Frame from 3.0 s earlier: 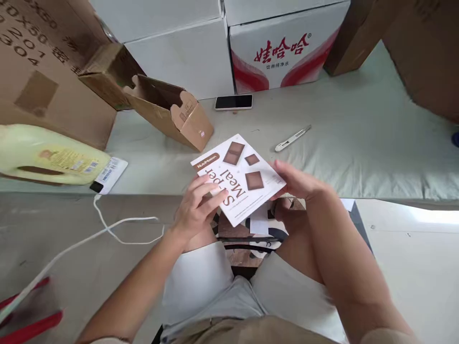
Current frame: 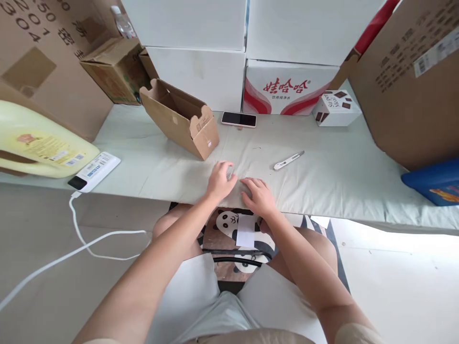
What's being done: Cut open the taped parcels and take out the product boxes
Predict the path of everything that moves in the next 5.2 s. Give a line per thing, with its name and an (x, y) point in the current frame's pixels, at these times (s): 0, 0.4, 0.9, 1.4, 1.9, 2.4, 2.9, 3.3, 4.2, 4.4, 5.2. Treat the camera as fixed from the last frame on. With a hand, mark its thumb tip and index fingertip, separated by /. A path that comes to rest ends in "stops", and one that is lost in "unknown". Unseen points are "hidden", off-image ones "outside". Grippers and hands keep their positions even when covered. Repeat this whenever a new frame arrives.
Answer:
narrow open cardboard box: (179, 118) (183, 119) (248, 163) (234, 161) (232, 159) (219, 173) (285, 135) (331, 107) (318, 104) stops
small plain cardboard parcel: (148, 65) (148, 65) (148, 65) (148, 65) (148, 65) (148, 65) (148, 65) (148, 65) (148, 65) (148, 65) (153, 107)
left hand: (232, 175)/(236, 167) (207, 132)/(196, 121) (214, 179)/(206, 178) (191, 160)/(186, 159) (187, 150)/(190, 141) (160, 152)/(171, 137) (180, 157)/(191, 159) (203, 164)/(206, 168) (190, 164)/(197, 166) (174, 166)/(173, 163) (148, 159)/(143, 158)
right hand: (244, 193)/(240, 183) (246, 190)/(242, 181) (294, 168)/(291, 160) (288, 171)/(281, 158) (281, 164)/(282, 146) (250, 208)/(273, 158) unknown

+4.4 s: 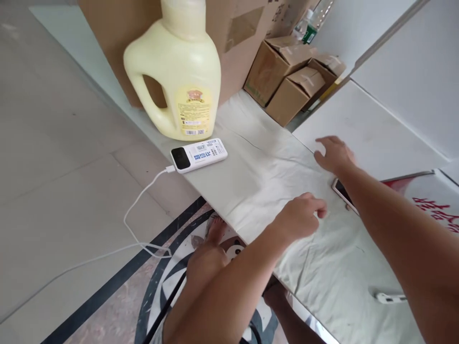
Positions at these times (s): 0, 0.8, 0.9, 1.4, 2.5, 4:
small plain cardboard parcel: (296, 95) (292, 119) (296, 134) (340, 244) (359, 278) (373, 291)
white utility knife: (391, 298) (391, 298) (391, 298) (391, 298) outside hidden
left hand: (307, 219)/(319, 222) (287, 189)/(292, 191) (280, 180)/(285, 183) (360, 233)/(357, 211) (389, 286)/(368, 245) (404, 296)/(374, 247)
right hand: (315, 152)/(314, 141) (309, 148)/(309, 127) (325, 170)/(324, 149) (404, 307)/(379, 282) outside unknown

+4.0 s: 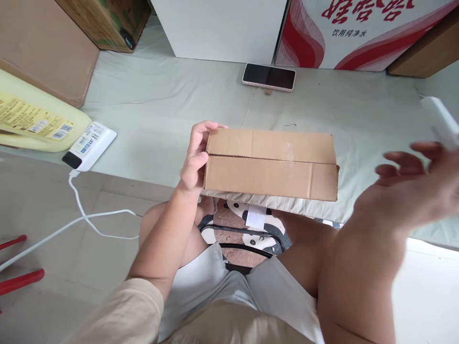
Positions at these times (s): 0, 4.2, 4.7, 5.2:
small plain cardboard parcel: (271, 164) (246, 167) (238, 163) (231, 166)

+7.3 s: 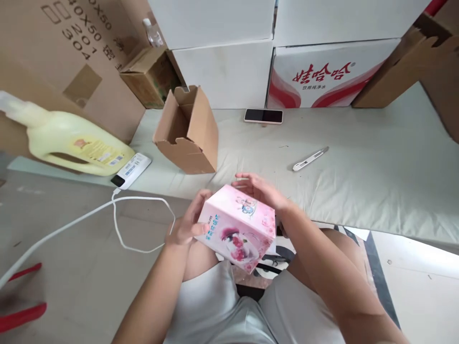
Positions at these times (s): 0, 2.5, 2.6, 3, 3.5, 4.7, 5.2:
small plain cardboard parcel: (186, 131) (186, 131) (186, 131) (186, 131) (186, 131) (433, 117) (409, 83)
pink product box: (237, 227) (385, 118) (384, 114) (374, 88) (374, 88) (374, 88) hidden
left hand: (211, 227)/(211, 205) (265, 158)/(261, 169) (260, 153)/(256, 165) (245, 140)/(253, 156) (248, 170)/(253, 172) (273, 181)/(257, 186) (273, 164)/(260, 170)
right hand: (248, 181)/(234, 181) (396, 115)/(392, 133) (397, 109)/(387, 124) (328, 114)/(332, 112) (166, 161)/(172, 155) outside (438, 91)/(432, 87)

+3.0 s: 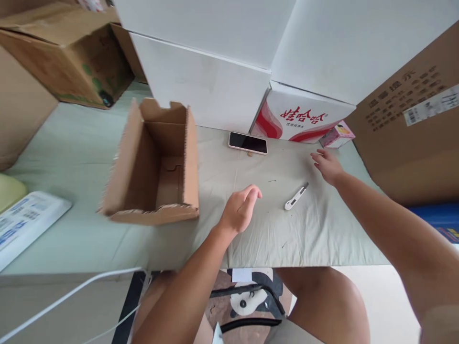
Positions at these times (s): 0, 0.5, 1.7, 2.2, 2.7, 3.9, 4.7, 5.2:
small plain cardboard parcel: (154, 164) (154, 164) (386, 172) (359, 137) (349, 139) hidden hidden (357, 137)
long taped cardboard parcel: (129, 53) (129, 53) (129, 53) (129, 53) (129, 53) (129, 53) (124, 56) (212, 177)
cardboard box with green print: (72, 55) (72, 55) (72, 55) (72, 55) (72, 55) (72, 65) (63, 67) (109, 96)
left hand: (256, 187)/(259, 202) (258, 225)/(259, 222) (280, 231)/(265, 239) (276, 207)/(263, 215) (248, 197)/(232, 206) (119, 187)/(117, 209) (117, 188)/(118, 213) (26, 203)/(20, 179)
right hand: (312, 153)/(315, 152) (139, 249)/(150, 231) (417, 201)/(418, 196) (381, 151)/(377, 147) (352, 138)/(354, 121) (41, 74)/(31, 49) (34, 83)/(44, 64) (224, 196)/(212, 165)

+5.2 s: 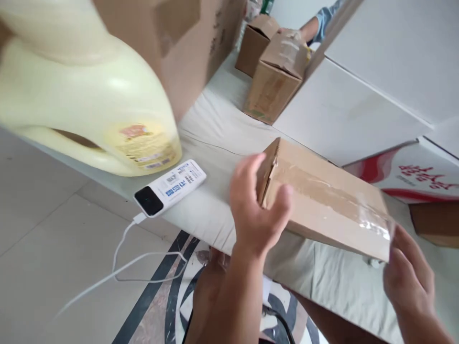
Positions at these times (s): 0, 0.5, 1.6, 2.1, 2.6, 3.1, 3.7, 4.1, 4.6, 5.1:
white utility knife: (375, 262) hidden outside outside outside outside outside outside outside outside
long taped cardboard parcel: (326, 199) (374, 220) (405, 275) (406, 277) (405, 279) (398, 273) (396, 269) (394, 268) (392, 267) (391, 260)
left hand: (288, 187)/(271, 161) (378, 222)/(368, 190) (423, 284)/(411, 244) (430, 297)/(416, 253) (446, 307)/(419, 257) (443, 298)/(409, 248) (449, 297)/(414, 248) (441, 291)/(413, 246) (432, 286)/(408, 242) (433, 285)/(405, 235)

